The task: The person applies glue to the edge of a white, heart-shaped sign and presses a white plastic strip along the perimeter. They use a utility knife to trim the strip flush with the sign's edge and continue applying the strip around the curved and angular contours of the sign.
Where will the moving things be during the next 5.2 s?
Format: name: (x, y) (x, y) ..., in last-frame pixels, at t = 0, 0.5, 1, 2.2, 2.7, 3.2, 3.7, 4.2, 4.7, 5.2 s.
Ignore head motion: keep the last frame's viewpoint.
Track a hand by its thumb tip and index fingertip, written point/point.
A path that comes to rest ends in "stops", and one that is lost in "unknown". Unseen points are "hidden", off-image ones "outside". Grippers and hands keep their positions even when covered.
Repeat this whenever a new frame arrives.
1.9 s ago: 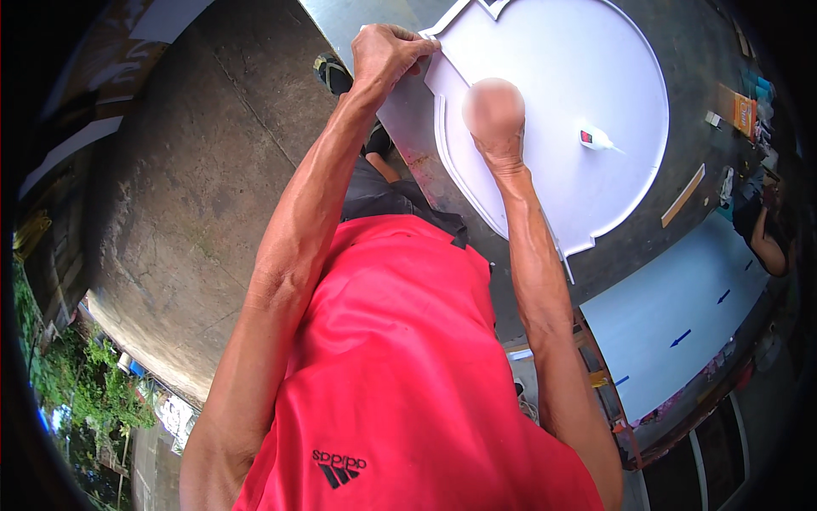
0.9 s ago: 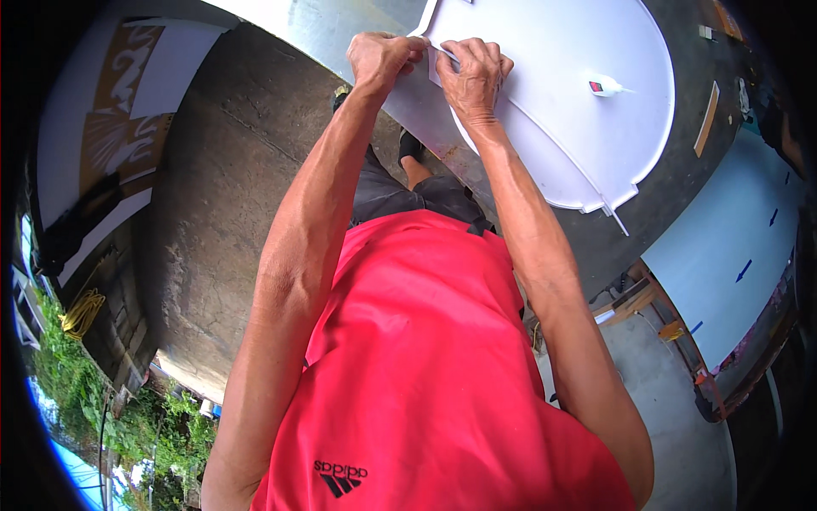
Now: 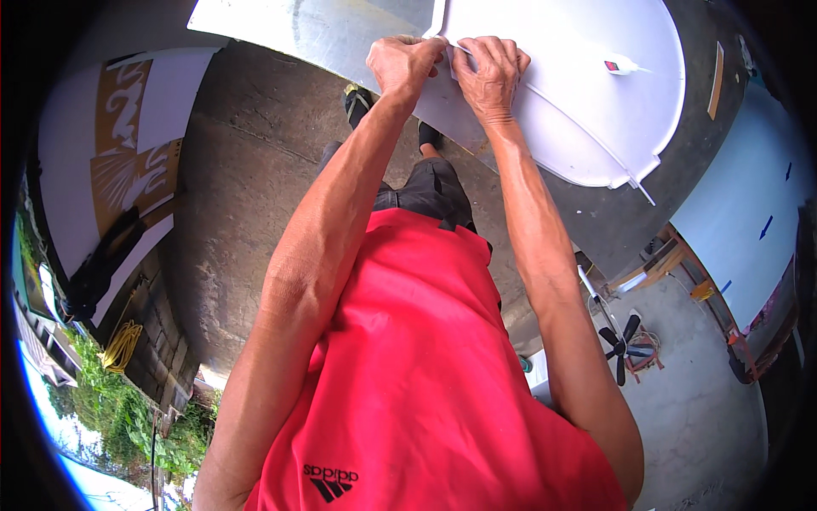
left hand: (443, 41)/(435, 55) (446, 42)/(434, 55) (446, 43)/(433, 53) (433, 44)/(422, 56) (436, 44)/(421, 55) (439, 46)/(426, 54) (437, 45)/(424, 55) (437, 45)/(422, 57) (425, 43)/(420, 57) (432, 43)/(422, 57)

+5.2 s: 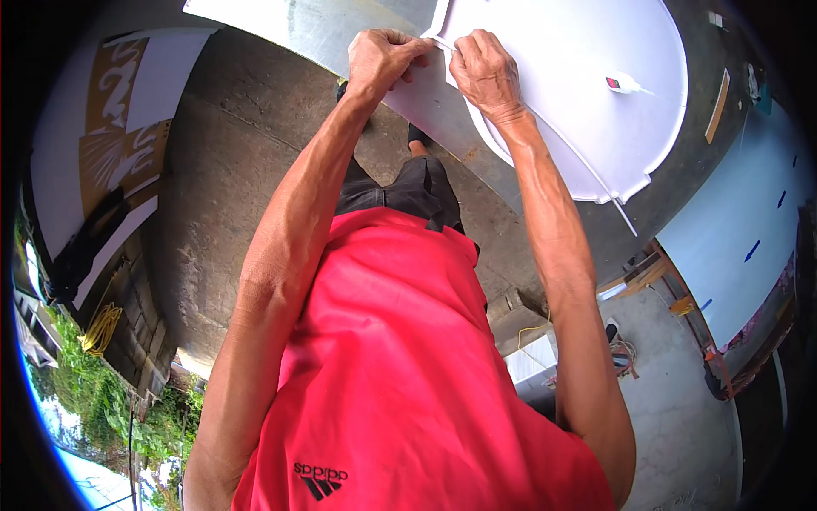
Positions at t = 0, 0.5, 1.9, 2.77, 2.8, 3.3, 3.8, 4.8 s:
left hand: (432, 43)/(419, 57) (431, 42)/(419, 56) (444, 40)/(425, 56) stops

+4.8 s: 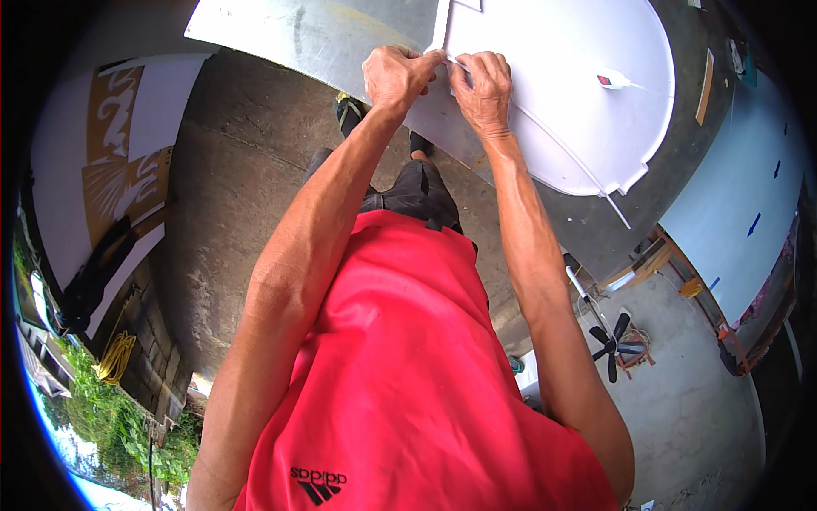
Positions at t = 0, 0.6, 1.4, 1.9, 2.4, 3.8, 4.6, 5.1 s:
long white plastic strip: (544, 129) (542, 129) (541, 127) (541, 131) (542, 129) (542, 130) (547, 131) (539, 160)
right hand: (458, 67)/(459, 60) (459, 66)/(460, 61) (456, 66)/(455, 59) (457, 69)/(460, 67) (459, 69)/(461, 63) (463, 67)/(464, 60) (491, 93)/(497, 83) (502, 114)/(511, 114)

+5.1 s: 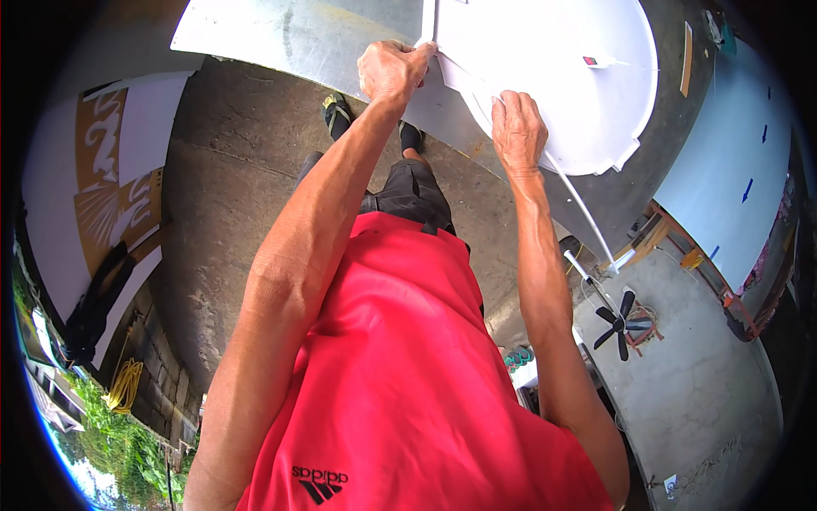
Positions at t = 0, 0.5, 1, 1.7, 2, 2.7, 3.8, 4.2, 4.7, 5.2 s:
long white plastic strip: (536, 143) (496, 140) (495, 148) (484, 145) (482, 144) (473, 171) (476, 162) (476, 162) (466, 160) (466, 156)
right hand: (495, 102)/(504, 101) (474, 114)/(484, 120) (473, 104)/(482, 107) (452, 70)/(464, 72) (454, 69)/(462, 70) (452, 68)/(461, 71) (449, 67)/(455, 65) stops

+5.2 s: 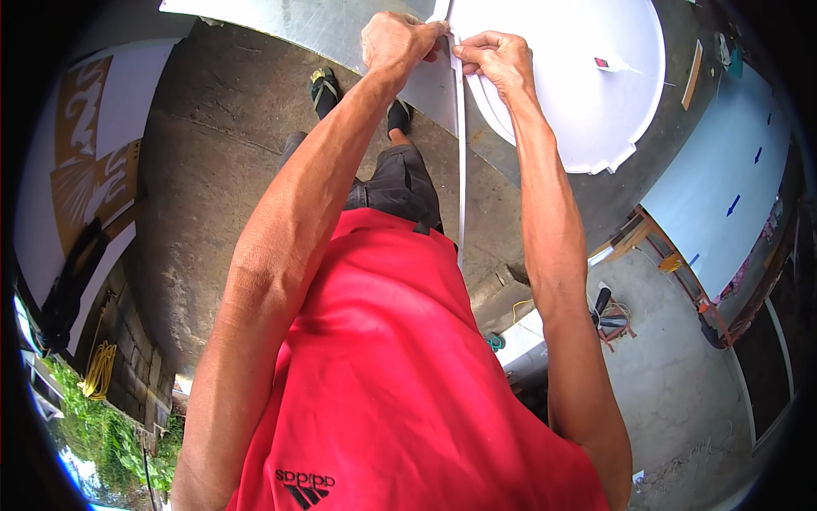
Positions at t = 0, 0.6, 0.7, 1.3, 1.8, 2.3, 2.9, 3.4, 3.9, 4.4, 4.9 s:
long white plastic strip: (462, 143) (463, 142) (462, 144) (465, 149) (470, 137) (483, 136) (492, 129) (501, 124) (504, 121) (504, 119) (501, 113)
left hand: (444, 26)/(434, 47) (428, 24)/(419, 15) (418, 25)/(416, 14) (452, 50)/(435, 34) (457, 66)/(446, 38) (463, 65)/(444, 36) (476, 84)/(446, 49) (475, 74)/(460, 73) (474, 72)/(452, 40) (473, 74)/(443, 34) (469, 65)/(435, 36)
right hand: (454, 50)/(460, 47) (450, 50)/(457, 47) (450, 50)/(456, 47) (451, 47)/(454, 45) (456, 40)/(459, 38) (454, 38)/(460, 37) (452, 35)/(458, 32) stops

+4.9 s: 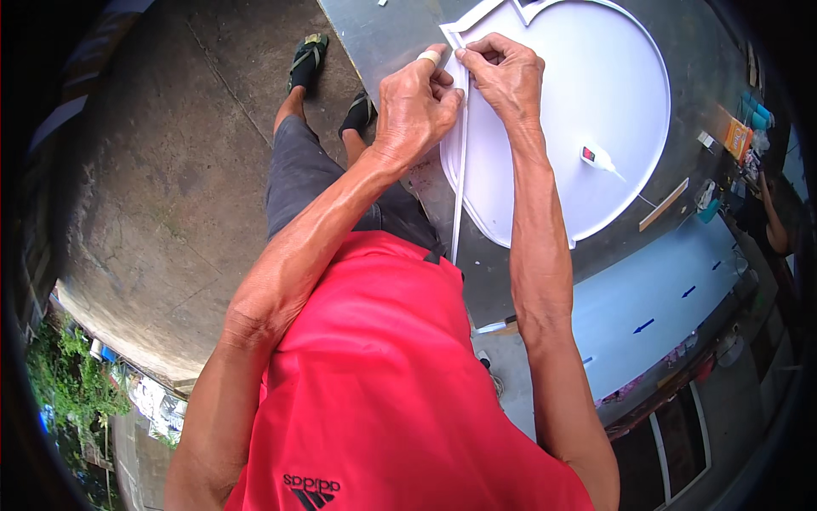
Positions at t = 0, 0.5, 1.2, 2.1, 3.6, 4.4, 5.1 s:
white glue bottle with red label: (596, 157) (596, 157) (596, 157) (598, 158) (569, 103) stops
left hand: (459, 92)/(444, 47) (460, 94)/(450, 49) (451, 96)/(447, 48) (446, 97)/(443, 49) stops
right hand: (461, 50)/(465, 52) (456, 49)/(461, 49) (459, 46)/(458, 45) (573, 158)/(593, 159) (545, 109)/(552, 90) (536, 105)/(544, 85) (539, 108)/(546, 89)

